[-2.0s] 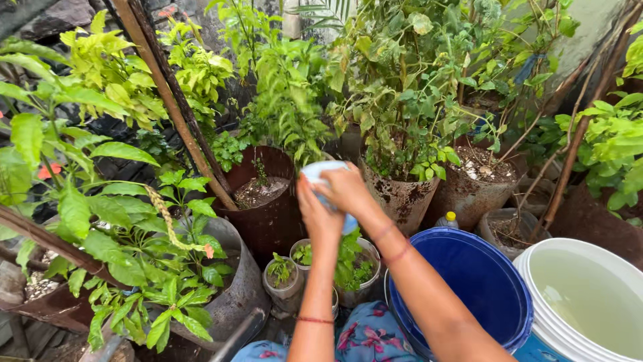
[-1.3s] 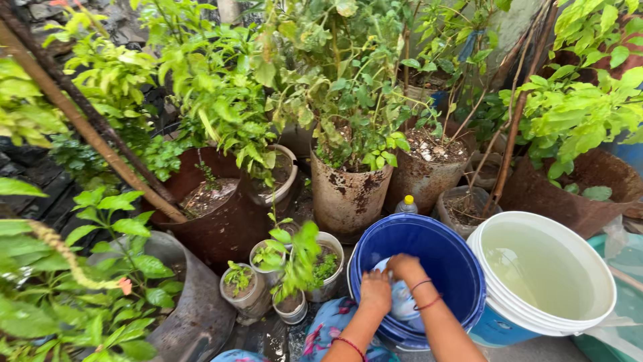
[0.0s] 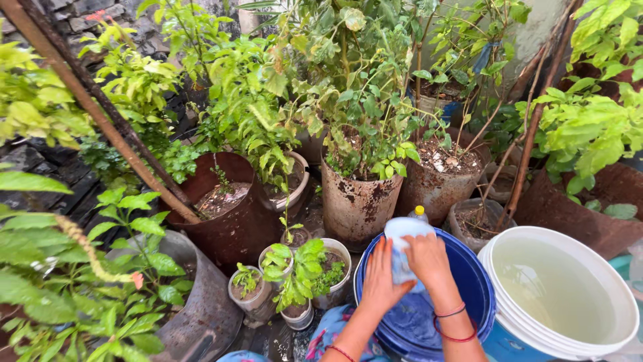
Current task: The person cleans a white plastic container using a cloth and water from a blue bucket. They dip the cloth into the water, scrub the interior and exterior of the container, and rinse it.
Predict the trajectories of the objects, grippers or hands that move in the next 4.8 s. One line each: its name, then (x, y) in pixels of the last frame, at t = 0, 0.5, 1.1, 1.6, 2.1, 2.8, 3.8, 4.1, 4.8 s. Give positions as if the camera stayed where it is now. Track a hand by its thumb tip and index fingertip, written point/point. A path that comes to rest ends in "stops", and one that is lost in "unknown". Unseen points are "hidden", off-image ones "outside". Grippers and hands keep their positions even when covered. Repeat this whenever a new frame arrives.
small white and blue plastic tub: (408, 249) (338, 250) (201, 230) (251, 226) (225, 248) (399, 273) (395, 308) (406, 298) (350, 244)
left hand: (413, 283)/(388, 240) (367, 270)/(304, 250) (219, 220)/(151, 211) (280, 243)/(222, 222) (231, 234)/(178, 227) (398, 300)/(383, 263) (394, 307)/(397, 288) (401, 304)/(399, 275) (363, 259)/(319, 228)
right hand: (404, 249)/(404, 239) (324, 276)/(332, 237) (178, 212)/(178, 190) (245, 243)/(252, 227) (199, 236)/(192, 220) (392, 265)/(393, 257) (375, 290)/(380, 288) (400, 278)/(396, 275) (336, 266)/(344, 245)

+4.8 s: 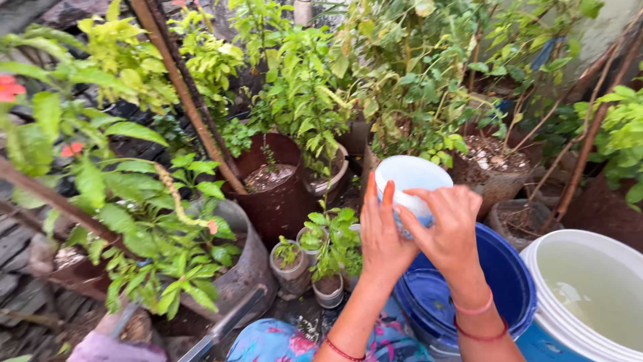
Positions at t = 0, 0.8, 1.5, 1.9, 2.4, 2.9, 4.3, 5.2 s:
small white and blue plastic tub: (411, 195) (251, 194) (325, 144) (291, 216) (423, 241) (437, 303) (436, 222) (356, 226)
left hand: (418, 215)/(385, 178) (263, 182)/(207, 162) (341, 192)/(297, 162) (297, 204)/(254, 190) (426, 250)/(401, 215) (436, 299)/(429, 269) (443, 245)/(402, 205) (362, 217)/(325, 202)
right hand: (398, 211)/(408, 193) (233, 179)/(237, 161) (319, 173)/(343, 170) (271, 199)/(275, 188) (414, 228)/(422, 218) (430, 295)/(423, 284) (430, 236)/(427, 217) (352, 208)/(352, 190)

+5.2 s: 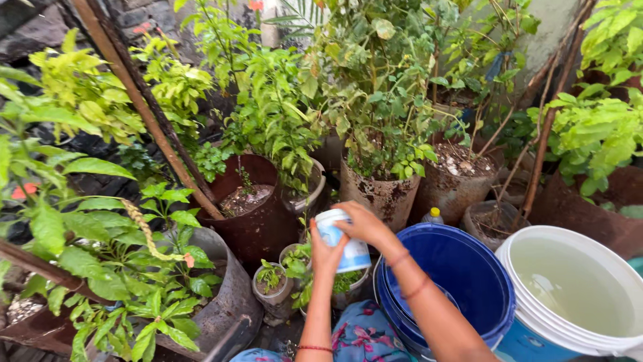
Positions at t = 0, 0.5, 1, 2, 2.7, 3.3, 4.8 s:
small white and blue plastic tub: (342, 241) (437, 267) (430, 300) (434, 243) (418, 210) (318, 208) (436, 272)
left hand: (347, 232)/(309, 220) (435, 282)/(417, 253) (431, 293)/(416, 266) (445, 273)/(402, 235) (428, 249)/(355, 193) (332, 209)/(286, 184) (432, 291)/(414, 257)
right hand: (336, 224)/(335, 205) (433, 263)/(427, 251) (416, 284)/(419, 284) (437, 243)/(430, 228) (392, 241)/(412, 236) (308, 195)/(312, 180) (426, 267)/(426, 255)

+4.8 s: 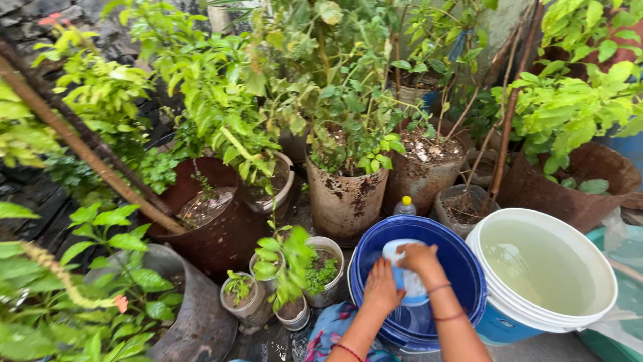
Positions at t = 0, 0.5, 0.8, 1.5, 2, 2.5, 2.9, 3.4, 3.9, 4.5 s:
small white and blue plastic tub: (408, 270) (401, 300) (400, 298) (410, 254) (370, 230) (440, 206) (406, 243) (401, 298) (401, 299) (411, 267)
left hand: (404, 292)/(384, 258) (399, 300)/(391, 278) (398, 298)/(390, 275) (427, 282)/(371, 230) (380, 222)/(333, 190) (442, 247)/(387, 194) (418, 246)/(378, 216) (401, 302)/(390, 274) (402, 296)/(390, 270) (409, 281)/(377, 249)
right hand: (398, 266)/(397, 252) (379, 288)/(382, 286) (379, 280)/(380, 277) (397, 258)/(401, 243) (348, 204)/(354, 191) (425, 228)/(439, 216) (391, 215)/(391, 204) (383, 280)/(384, 278) (375, 275)/(374, 273) (401, 253)/(409, 243)

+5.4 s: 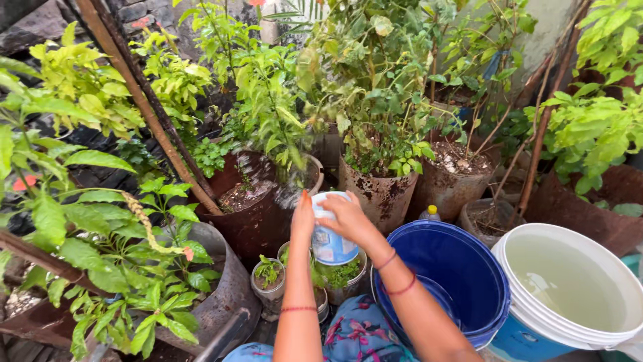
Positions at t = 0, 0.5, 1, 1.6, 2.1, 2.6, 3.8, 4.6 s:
small white and blue plastic tub: (333, 229) (375, 217) (337, 236) (431, 285) (424, 297) (427, 279) (246, 284) (232, 281)
left hand: (308, 194)/(308, 190) (302, 210)/(299, 201) (312, 199)/(310, 192) (435, 293)/(428, 280) (421, 293)/(415, 284) (427, 280)/(422, 271) (184, 258)/(172, 245) (175, 265)/(159, 258)
right hand: (317, 223)/(320, 208) (383, 204)/(402, 194) (316, 221)/(318, 208) (425, 278)/(423, 264) (407, 281)/(409, 280) (418, 268)/(416, 261) (214, 298)/(216, 268) (202, 297)/(193, 274)

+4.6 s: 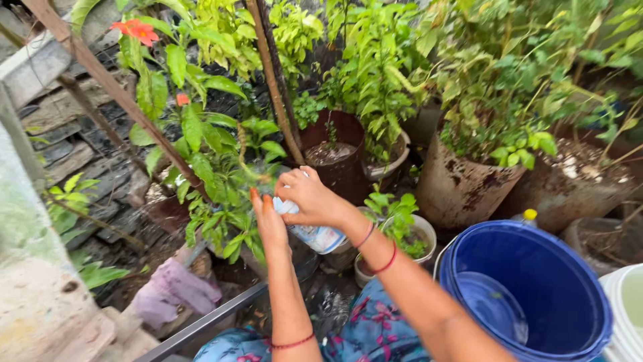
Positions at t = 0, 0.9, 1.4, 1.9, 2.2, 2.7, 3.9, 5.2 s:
small white and blue plastic tub: (309, 221) (507, 252) (493, 311) (490, 305) (502, 279) (499, 209) (379, 173) (495, 304)
left hand: (265, 196)/(254, 187) (496, 259)/(489, 236) (489, 303)/(484, 285) (488, 301)/(486, 282) (503, 288)/(497, 268) (465, 215)/(456, 202) (399, 200)/(355, 174) (492, 303)/(489, 291)
right hand: (283, 226)/(280, 205) (493, 239)/(500, 235) (477, 283)/(479, 284) (473, 275)/(475, 278) (494, 262)/(491, 262) (498, 205)/(510, 200) (375, 167)/(383, 156) (489, 290)/(489, 282)

